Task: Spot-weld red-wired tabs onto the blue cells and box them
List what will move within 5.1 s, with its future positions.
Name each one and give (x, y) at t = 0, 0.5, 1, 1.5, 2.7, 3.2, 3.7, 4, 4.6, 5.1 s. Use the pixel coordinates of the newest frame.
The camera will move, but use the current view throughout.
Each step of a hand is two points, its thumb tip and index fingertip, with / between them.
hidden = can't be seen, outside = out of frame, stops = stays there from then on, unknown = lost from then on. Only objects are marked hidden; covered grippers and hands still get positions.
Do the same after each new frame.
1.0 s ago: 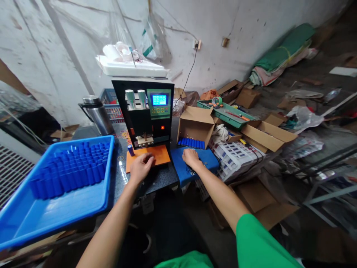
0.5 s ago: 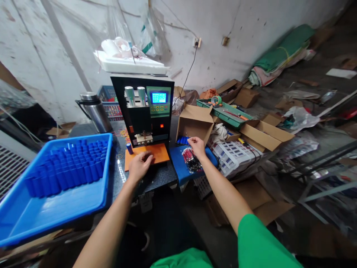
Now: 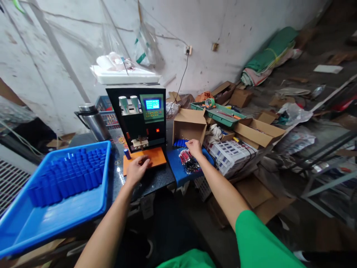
blue cylindrical cell: (127, 154) (127, 154) (127, 154) (127, 154) (144, 156) stops
red wire with metal tab: (186, 147) (172, 156) (155, 163) (153, 165) (148, 154) (146, 154) (146, 154) (146, 154) (146, 154) (148, 158)
left hand: (149, 159)/(149, 157) (160, 163)/(161, 161) (153, 168)/(153, 171) (138, 165)/(138, 166) (148, 159)/(147, 154) (148, 159)/(148, 153) (148, 159)/(148, 153) (148, 159)/(148, 153) (148, 159)/(148, 154) (148, 159)/(148, 158)
right hand: (185, 142)/(186, 145) (173, 147)/(175, 150) (157, 158)/(159, 159) (154, 164)/(155, 168) (147, 151)/(149, 155) (145, 151)/(146, 155) (145, 151)/(146, 155) (146, 151)/(146, 156) (145, 151)/(146, 155) (149, 157)/(153, 161)

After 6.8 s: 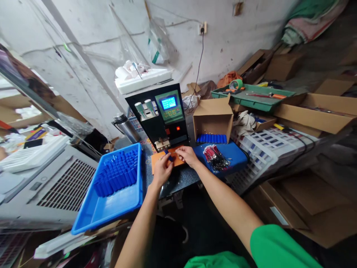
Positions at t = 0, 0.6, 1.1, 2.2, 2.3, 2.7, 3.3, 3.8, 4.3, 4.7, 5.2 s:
blue cylindrical cell: (170, 157) (168, 154) (167, 153) (167, 155) (167, 155) (167, 154) (167, 155) (168, 155) (177, 150) (197, 135) (197, 136)
left hand: (172, 162)/(171, 153) (172, 155)/(171, 156) (171, 155)/(172, 152) (170, 156)/(171, 153) (170, 156)/(171, 153) (171, 156)/(170, 153) stops
right hand: (175, 150)/(178, 153) (174, 148)/(177, 152) (172, 146)/(175, 150) (167, 149)/(169, 151) (167, 149)/(169, 152) (167, 150)/(169, 152) (166, 150)/(169, 152) (174, 151)/(175, 151) (176, 151)/(177, 148) (196, 134)/(197, 132) (196, 138)/(197, 135)

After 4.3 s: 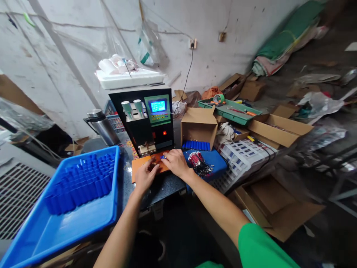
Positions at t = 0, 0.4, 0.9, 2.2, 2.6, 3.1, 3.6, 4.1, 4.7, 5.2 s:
blue cylindrical cell: (163, 157) (183, 143) (183, 144) hidden hidden hidden hidden hidden hidden hidden
red wire with metal tab: hidden hidden hidden hidden hidden hidden (192, 143) (168, 173) (165, 180) (158, 184)
right hand: (162, 159)/(164, 155) (183, 142)/(184, 140) (182, 146)/(184, 143) (182, 145)/(184, 144) (190, 138)/(188, 136) (188, 152)/(188, 152) (191, 139)/(190, 142) (169, 166)/(169, 165) (166, 170)/(166, 174) (158, 182)/(160, 184)

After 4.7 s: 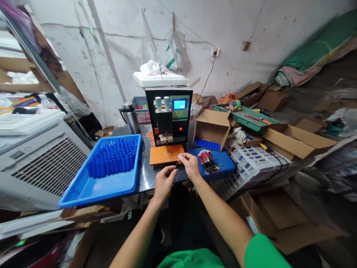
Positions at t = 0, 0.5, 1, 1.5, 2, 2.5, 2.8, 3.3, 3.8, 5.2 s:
red wire with metal tab: (177, 163) (172, 165) (169, 167) (175, 169) (180, 166) (181, 155) (173, 147) (169, 146) (169, 146) (171, 148)
blue cylindrical cell: hidden hidden hidden hidden (131, 153) (166, 148) (167, 148) (166, 147) (166, 147) (168, 149)
left hand: (177, 169)/(176, 167) (173, 165)/(173, 168) (163, 167)/(165, 168) (131, 167)/(132, 161) (137, 155)/(135, 150) (171, 150)/(170, 148) (171, 149)/(170, 146) (170, 149)/(170, 147) (170, 149)/(170, 146) (166, 150)/(165, 147)
right hand: (179, 155)/(179, 158) (172, 162)/(173, 165) (172, 165)/(173, 168) (176, 167)/(176, 170) (179, 164)/(180, 167) (182, 153)/(182, 157) (175, 145)/(175, 148) (169, 145)/(169, 148) (169, 145)/(170, 148) (173, 147)/(174, 152)

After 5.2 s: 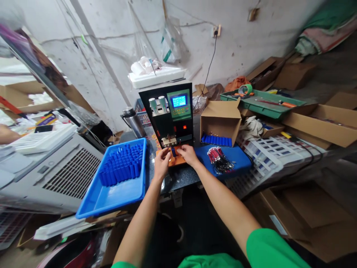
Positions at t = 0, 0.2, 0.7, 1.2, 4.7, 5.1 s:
left hand: (171, 153)/(170, 149) (168, 159)/(168, 159) (172, 158)/(172, 159) (175, 159)/(175, 155) (174, 153)/(175, 149) (174, 154)/(176, 150)

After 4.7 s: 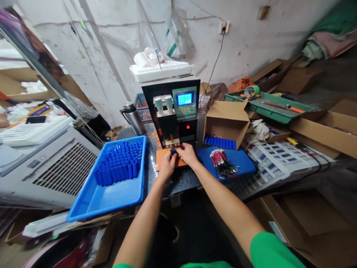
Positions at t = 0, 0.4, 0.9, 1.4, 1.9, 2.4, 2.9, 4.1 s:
blue cylindrical cell: (173, 151) (174, 152) (193, 144) (207, 138) (206, 138) hidden hidden hidden
right hand: (175, 147)/(176, 150) (180, 151)/(180, 147) (191, 143)/(190, 140) (206, 137)/(206, 135) (206, 140)/(207, 135) (221, 138)/(219, 137) (215, 150)/(213, 150) (213, 148)/(211, 149)

